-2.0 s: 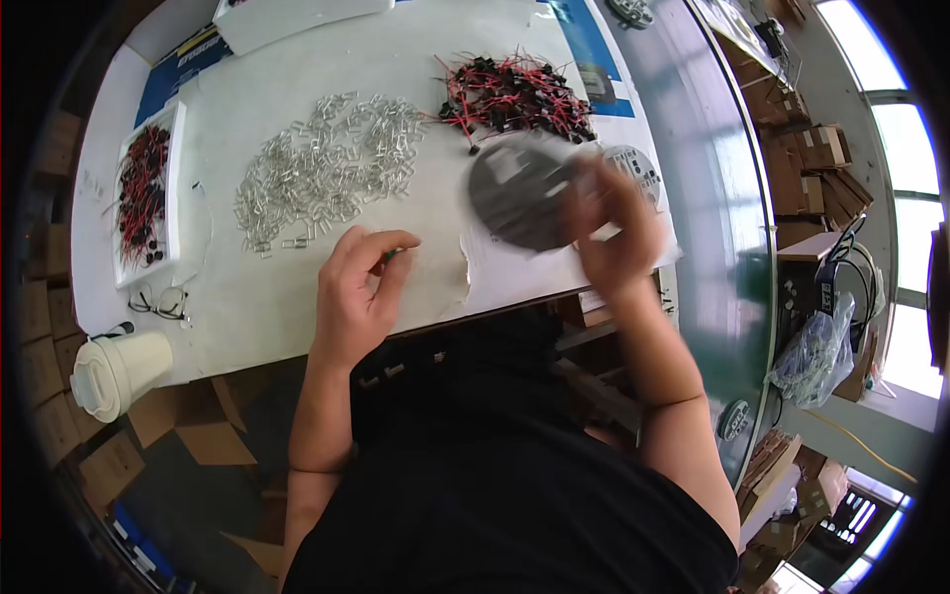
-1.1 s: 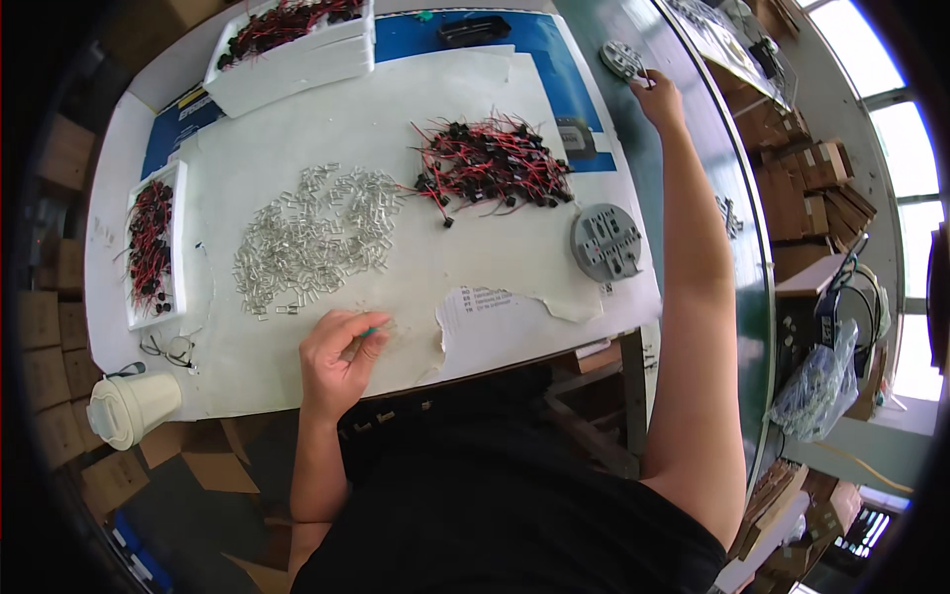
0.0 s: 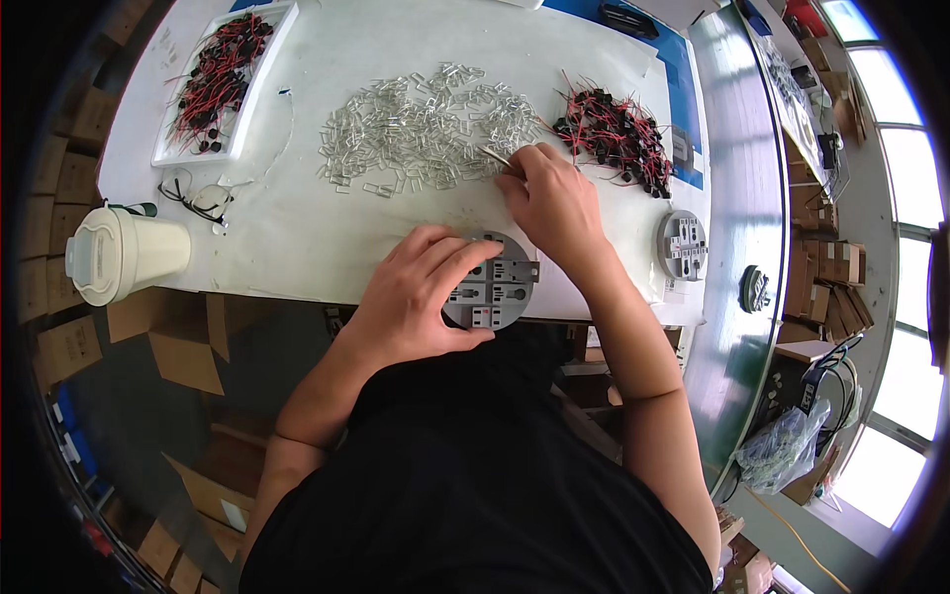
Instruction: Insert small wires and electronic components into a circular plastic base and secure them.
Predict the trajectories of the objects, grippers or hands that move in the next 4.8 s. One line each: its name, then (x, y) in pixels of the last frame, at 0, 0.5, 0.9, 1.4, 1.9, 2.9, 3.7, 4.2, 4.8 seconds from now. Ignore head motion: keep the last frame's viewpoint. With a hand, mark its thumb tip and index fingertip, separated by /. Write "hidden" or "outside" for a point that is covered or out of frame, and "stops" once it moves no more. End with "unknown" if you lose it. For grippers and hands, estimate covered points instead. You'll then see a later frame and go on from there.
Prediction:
round gray plastic base: (487, 281) (499, 256) stops
small flat screwdriver: (508, 165) (583, 155) (583, 162) (580, 165) (557, 152) (549, 176) (554, 172) (550, 183) (553, 185)
left hand: (478, 326)/(495, 244) (484, 305)/(505, 223) (489, 307)/(505, 223) (492, 305)/(506, 222) (492, 304)/(506, 222) (493, 305)/(507, 221) (497, 299)/(498, 200) stops
right hand: (502, 179)/(516, 173) (562, 164)/(561, 147) (563, 174)/(561, 163) (557, 176)/(558, 168) (539, 167)/(538, 151) (537, 190)/(549, 177) (545, 190)/(555, 180) (531, 212)/(539, 198) (522, 214)/(535, 216)

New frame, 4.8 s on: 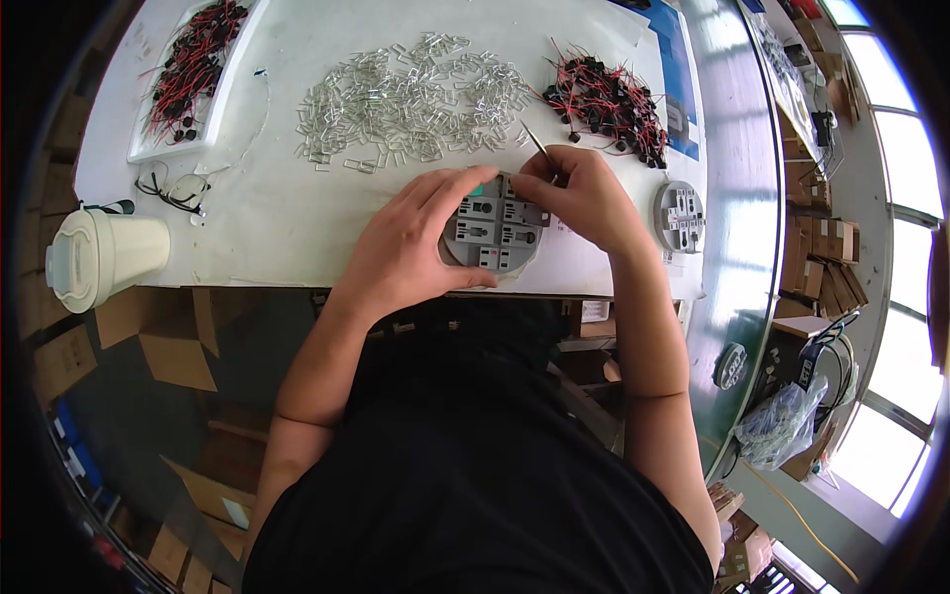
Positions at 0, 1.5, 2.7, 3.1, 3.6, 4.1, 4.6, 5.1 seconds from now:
small flat screwdriver: (546, 156) (576, 142) (611, 217) (608, 229) (545, 232) (616, 233) (606, 227) (576, 218)
small green block: (478, 190) (510, 193) (516, 180) (516, 180) (516, 180) (516, 180) (516, 180) hidden
left hand: (487, 275)/(490, 171) (506, 204)/(518, 182) (535, 214)/(530, 202) (517, 228)/(514, 223) (487, 230)/(481, 220) (506, 235)/(503, 223) (512, 245)/(537, 180) (479, 270)/(501, 222)
right hand: (514, 187)/(528, 188) (545, 152)/(538, 162) (539, 228)/(552, 208) (541, 238)/(549, 217) (540, 239)/(535, 226) (633, 200)/(569, 219) (663, 217)/(579, 232) (578, 218)/(588, 239)

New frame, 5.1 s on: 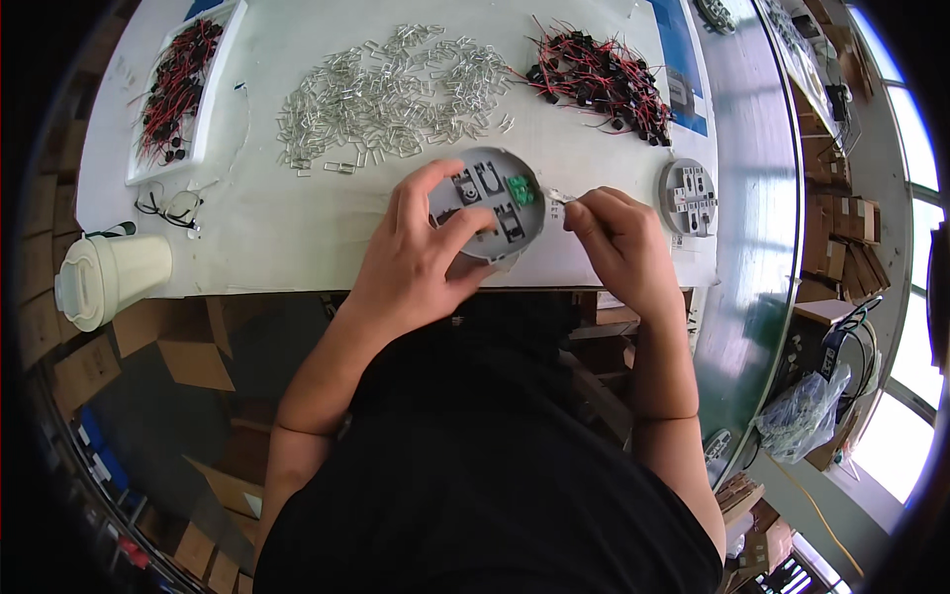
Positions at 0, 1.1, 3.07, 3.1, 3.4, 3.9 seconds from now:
round gray plastic base: (487, 203) (501, 213) (494, 217) (495, 217) (505, 214) (629, 193)
small flat screwdriver: (568, 205) (505, 229) (495, 229) (496, 229) (516, 226) (612, 257)
left hand: (472, 264)/(487, 214) (485, 272)/(481, 155) (485, 276)/(485, 158) (485, 276)/(485, 158) (470, 266)/(474, 175) (560, 206)/(546, 196)
right hand: (569, 204)/(584, 226) (513, 230)/(547, 237) (508, 236)/(541, 245) (509, 237)/(542, 245) (517, 230)/(542, 236) (601, 215)/(625, 199)

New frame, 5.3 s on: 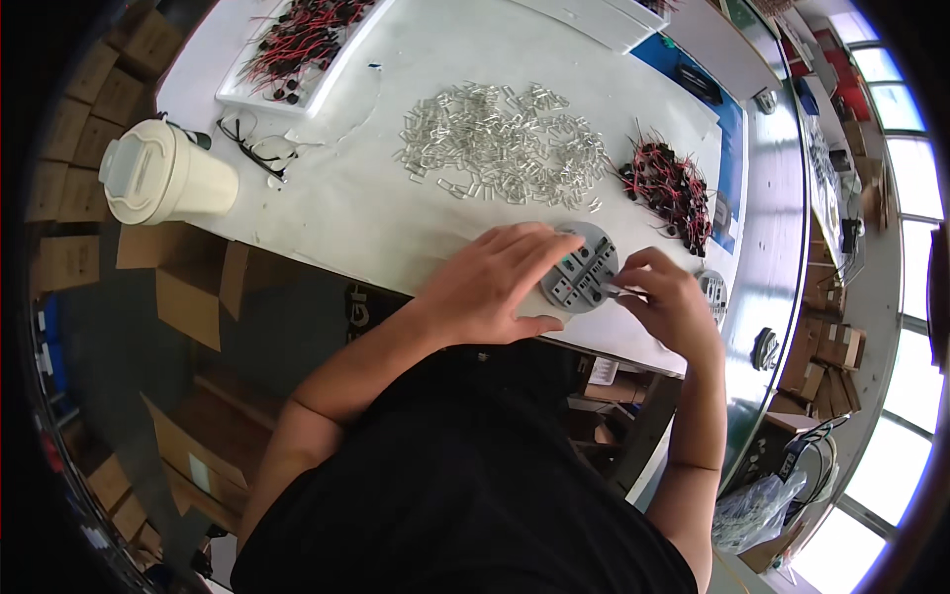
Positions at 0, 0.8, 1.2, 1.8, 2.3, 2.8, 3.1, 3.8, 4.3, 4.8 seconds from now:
round gray plastic base: (577, 267) (574, 281) (550, 261) (553, 266) (551, 267) (554, 278) stops
small flat screwdriver: (631, 293) (500, 155) (636, 200) (600, 232) (616, 217) (598, 218) (605, 215) (685, 232) (668, 256) (650, 299)
small green block: hidden hidden (545, 233) (545, 241) (539, 237) (525, 227) (555, 236) hidden hidden hidden
black buzzer with red wires: hidden hidden hidden hidden hidden hidden hidden hidden (652, 241) (609, 279)
left hand: (562, 310)/(576, 246) (573, 305)/(585, 239) (548, 308)/(558, 216) (548, 310)/(563, 225) (549, 300)/(560, 226) (535, 240)/(548, 215) (552, 249)/(562, 226) (550, 258)/(566, 235) (600, 241)/(616, 211) (593, 273)/(594, 268)
right hand: (622, 297)/(620, 283) (468, 161)/(474, 153) (601, 218)/(604, 220) (569, 242)/(583, 249) (581, 233)/(589, 242) (569, 226)/(580, 242) (590, 210)/(586, 228) (671, 232)/(679, 228) (641, 260)/(659, 246) (596, 288)/(615, 269)

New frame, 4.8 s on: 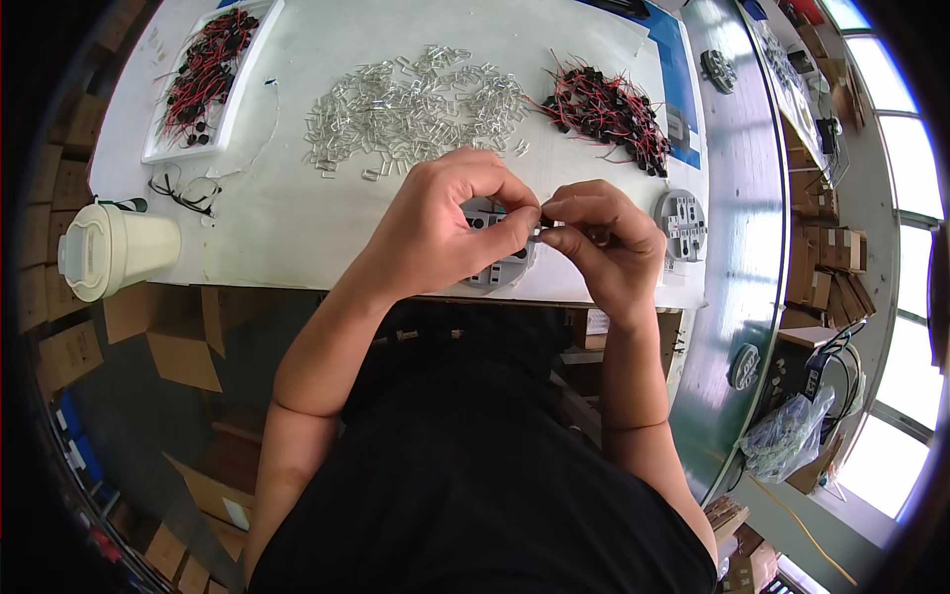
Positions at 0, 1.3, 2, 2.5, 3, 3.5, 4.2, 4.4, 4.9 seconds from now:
small flat screwdriver: (598, 233) (560, 260) (607, 262) (581, 238) (545, 234) (507, 235) (504, 239) (504, 238) (493, 238)
black buzzer with red wires: (545, 221) (528, 254) (520, 255) hidden hidden hidden hidden hidden hidden
left hand: (524, 219)/(523, 214) (497, 260)/(487, 247) (497, 250)/(490, 237) (504, 274)/(525, 216) (491, 277)/(489, 186) (489, 287)/(484, 175) (492, 287)/(486, 176) (498, 287)/(484, 177) (500, 286)/(488, 174)
right hand: (536, 235)/(548, 210) (533, 266)/(534, 244) (619, 220)/(581, 256) (623, 213)/(536, 238) (544, 234)/(558, 245) (514, 237)/(542, 249) (511, 242)/(539, 254) (510, 240)/(537, 252) (502, 245)/(523, 252)

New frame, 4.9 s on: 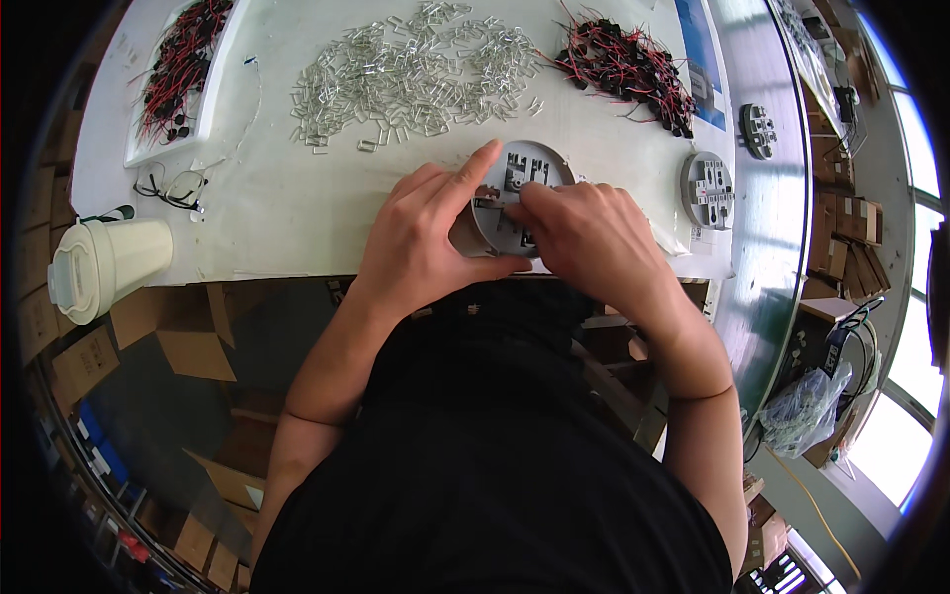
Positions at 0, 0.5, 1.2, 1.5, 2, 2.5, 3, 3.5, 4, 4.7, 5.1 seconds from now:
round gray plastic base: (522, 198) (524, 195) (525, 192) (522, 192) (521, 188) (683, 143) (789, 198) hidden hidden hidden hidden
round gray plastic base: (757, 131) (757, 131) (757, 131) (757, 131) (757, 131) (757, 131) (757, 131) (575, 203) (486, 224) (484, 219) (483, 217)
small flat screwdriver: (508, 206) (505, 203) (507, 206) (506, 204) (512, 196) (746, 184) (686, 148) (622, 119) (560, 99) (580, 84) (591, 81)
small green block: hidden hidden hidden hidden hidden (458, 170) (451, 204) (464, 185) (486, 187) stops
left hand: (517, 258)/(498, 135) (523, 261)/(495, 138) (520, 257)/(496, 134) (519, 259)/(495, 136) (509, 256)/(491, 137) (460, 181)/(467, 158) (439, 204)/(439, 188) (475, 228)/(462, 168) (502, 270)/(500, 160) unknown
right hand: (518, 214)/(541, 219) (534, 213)/(545, 219) (524, 214)/(549, 219) (532, 213)/(552, 218) (539, 209)/(557, 210) (724, 153)/(741, 140) (777, 210)/(777, 213) (610, 233)/(598, 222) (547, 111)/(534, 88) (553, 98)/(553, 91) (562, 99)/(564, 89)

